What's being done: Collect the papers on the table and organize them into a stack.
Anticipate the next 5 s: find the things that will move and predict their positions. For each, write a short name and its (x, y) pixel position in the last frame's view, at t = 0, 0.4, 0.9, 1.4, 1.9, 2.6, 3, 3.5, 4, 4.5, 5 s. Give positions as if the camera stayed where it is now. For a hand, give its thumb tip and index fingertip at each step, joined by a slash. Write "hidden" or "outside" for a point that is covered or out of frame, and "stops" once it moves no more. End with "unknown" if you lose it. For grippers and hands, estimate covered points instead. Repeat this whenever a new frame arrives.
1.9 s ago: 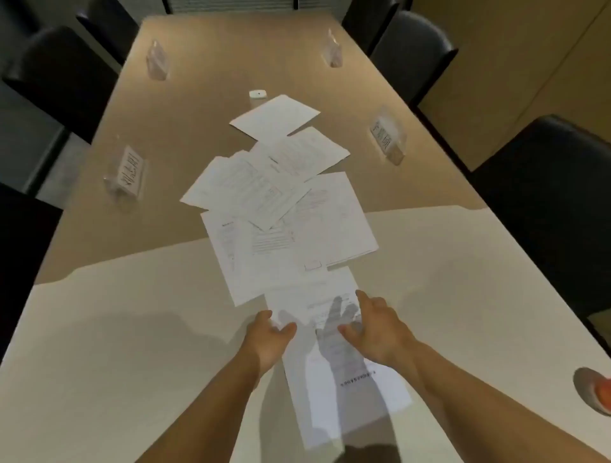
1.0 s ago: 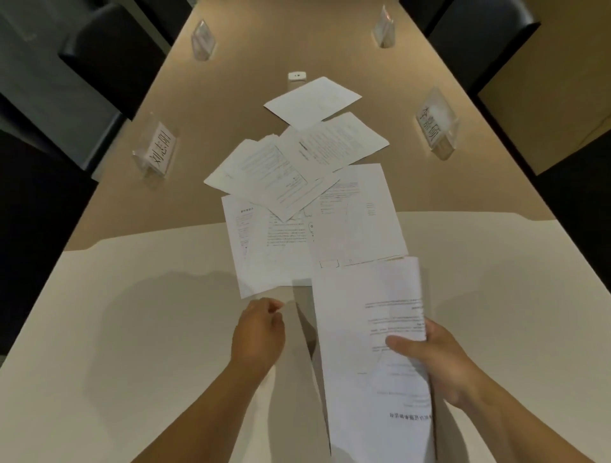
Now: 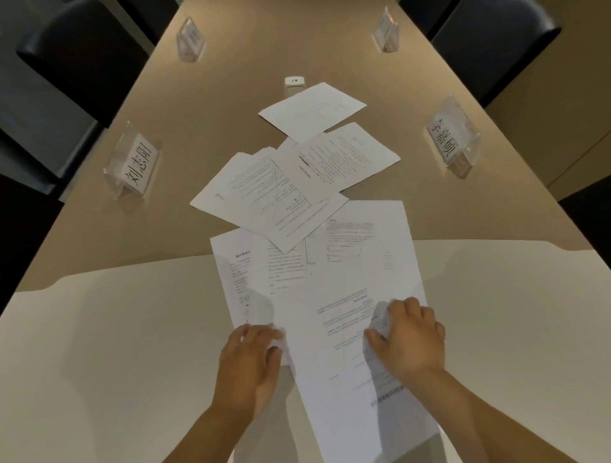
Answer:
stack of printed white papers: (358, 368) (350, 370) (337, 378) (312, 378) (285, 364) (300, 335) (317, 369) (324, 374) (321, 380) (315, 317) (316, 306)
white sheet with paragraphs: (361, 246) (354, 260) (336, 270) (310, 290) (312, 267) (350, 223) (337, 297) hidden hidden hidden hidden
overlapping white printed sheets: (258, 282) (260, 278) (258, 277) (240, 279) (223, 245) (247, 190) (269, 286) hidden hidden hidden hidden
left hand: (276, 349)/(280, 334) (281, 335)/(251, 321) (281, 339)/(262, 331) (272, 358)/(262, 340) (238, 372)/(231, 373) (249, 325)/(249, 295) (266, 387)/(265, 365) (265, 365)/(262, 382) (271, 358)/(262, 384) (259, 336)/(264, 316) (271, 308)/(259, 281)
right hand: (367, 322)/(389, 301) (363, 342)/(388, 308) (346, 342)/(379, 299) (337, 372)/(361, 315) (333, 359)/(330, 338) (367, 310)/(372, 286) (354, 370)/(351, 352) (360, 348)/(357, 342) (354, 370)/(355, 356) (363, 339)/(355, 316) (364, 311)/(374, 274)

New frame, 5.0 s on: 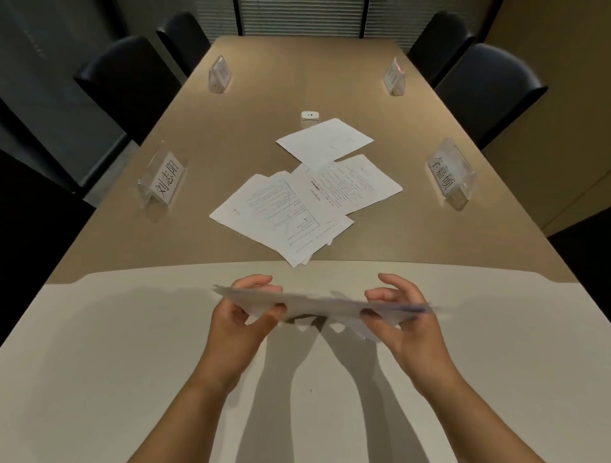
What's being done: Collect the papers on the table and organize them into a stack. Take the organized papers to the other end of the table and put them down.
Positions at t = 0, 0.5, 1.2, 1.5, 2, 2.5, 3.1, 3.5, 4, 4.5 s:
stack of printed white papers: (323, 307) (332, 265) (329, 267) (327, 274) (326, 275) (203, 306) hidden hidden outside outside
left hand: (284, 306)/(275, 282) (285, 279)/(281, 262) (287, 297)/(281, 277) (283, 296)/(277, 279) (267, 290)/(277, 274) (78, 347)/(114, 303) unknown
right hand: (365, 316)/(374, 284) (371, 281)/(371, 268) (359, 298)/(361, 277) (362, 304)/(362, 284) (366, 295)/(364, 275) (286, 309)/(266, 290) unknown

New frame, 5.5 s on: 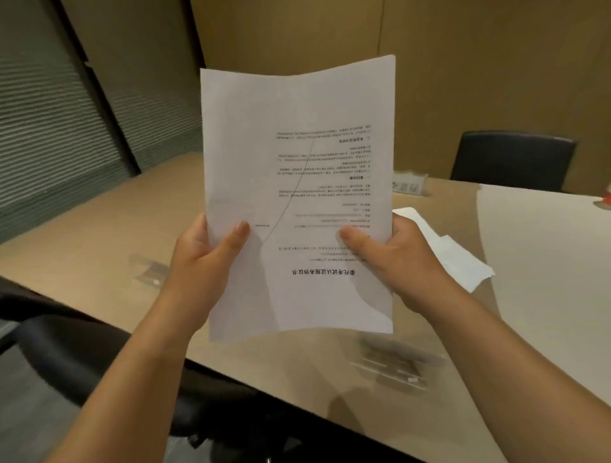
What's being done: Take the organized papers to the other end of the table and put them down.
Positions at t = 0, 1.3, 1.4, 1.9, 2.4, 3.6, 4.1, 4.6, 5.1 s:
stack of printed white papers: (300, 202) (403, 219) (396, 227) (405, 258) (417, 266) (466, 283) (498, 270) (444, 271) (429, 264)
white sheet with dense text: (401, 229) (401, 229) (401, 229) (401, 229) (401, 229) (399, 239) (400, 249) (396, 247) hidden
bunch of marked white sheets: (458, 263) (458, 263) (458, 263) (456, 262) (461, 261) (513, 264) (553, 251) hidden hidden
left hand: (243, 223)/(248, 209) (377, 214)/(383, 207) (374, 221)/(379, 215) (387, 246)/(390, 244) (394, 255)/(392, 256) (396, 253)/(394, 246) (393, 267)/(391, 259) (403, 260)/(403, 249) (402, 262)/(403, 249)
right hand: (342, 227)/(338, 218) (435, 219)/(425, 225) (446, 240)/(437, 247) (437, 273)/(455, 269) (445, 272)/(470, 271) (485, 285)/(490, 282) (515, 278)/(517, 271) (469, 270)/(471, 266) (447, 258)/(459, 256)

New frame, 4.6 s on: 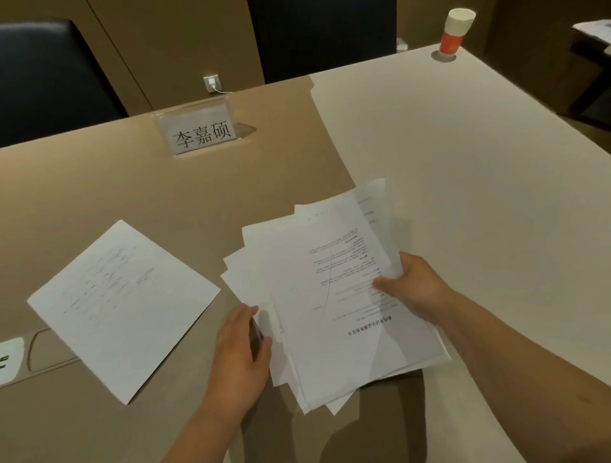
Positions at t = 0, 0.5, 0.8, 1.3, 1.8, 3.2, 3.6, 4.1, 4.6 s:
stack of printed white papers: (339, 301) (313, 313) (314, 322) (312, 322) (312, 330) (262, 261) (263, 255) (265, 245) (248, 248)
white sheet with printed table: (124, 305) (124, 305) (124, 305) (154, 297) (277, 287) hidden hidden hidden hidden
left hand: (269, 336)/(257, 304) (269, 339)/(256, 304) (253, 334)/(245, 300) (174, 335)/(178, 319) (283, 368)/(288, 344) (217, 306)/(199, 285) (210, 294)/(202, 278) (222, 296)/(201, 268) (190, 268)/(193, 260)
right hand: (374, 284)/(371, 267) (334, 281)/(348, 261) (343, 294)/(341, 282) (338, 299)/(334, 282) (329, 291)/(327, 282) (309, 259)/(322, 229) (315, 247)/(322, 220) (312, 252)/(327, 218) (315, 220)/(400, 121)

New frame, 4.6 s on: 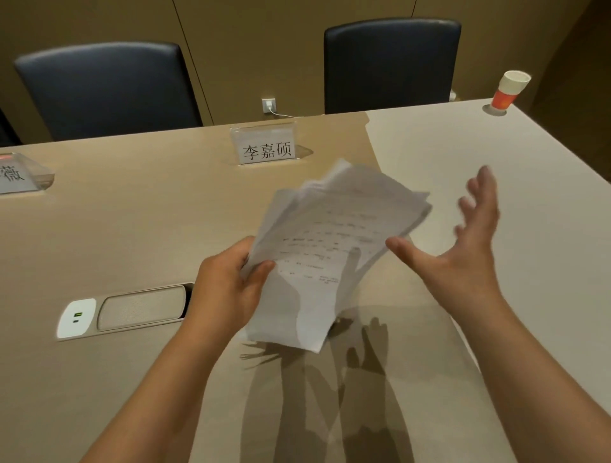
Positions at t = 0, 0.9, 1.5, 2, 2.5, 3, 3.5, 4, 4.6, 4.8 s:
stack of printed white papers: (320, 253) (329, 283) (318, 281) (317, 272) (312, 280) (310, 274) (303, 261) (293, 247) (302, 251) (303, 251)
left hand: (270, 261)/(274, 254) (252, 307)/(254, 287) (254, 308)/(243, 288) (239, 291)/(231, 275) (251, 293)/(231, 270) (241, 294)/(232, 276) (277, 258)/(283, 206) (248, 257)/(248, 245) (265, 275)/(260, 259) (265, 272)/(262, 258)
right hand: (385, 238)/(472, 168) (398, 280)/(396, 260) (377, 304)/(385, 269) (378, 277)/(385, 258) (363, 291)/(380, 264) (377, 271)/(384, 257) (356, 236)/(367, 239) (337, 270)/(345, 238) (338, 270)/(346, 251) (346, 264)/(348, 247)

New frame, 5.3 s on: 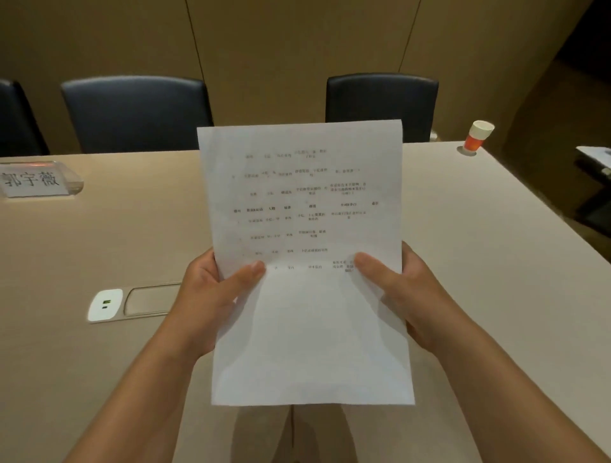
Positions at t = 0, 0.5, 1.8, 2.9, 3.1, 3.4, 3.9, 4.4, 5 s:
stack of printed white papers: (307, 263) outside hidden outside outside outside outside outside outside
left hand: (262, 268)/(265, 243) (467, 366)/(497, 327) unknown
right hand: (356, 255)/(360, 237) outside unknown

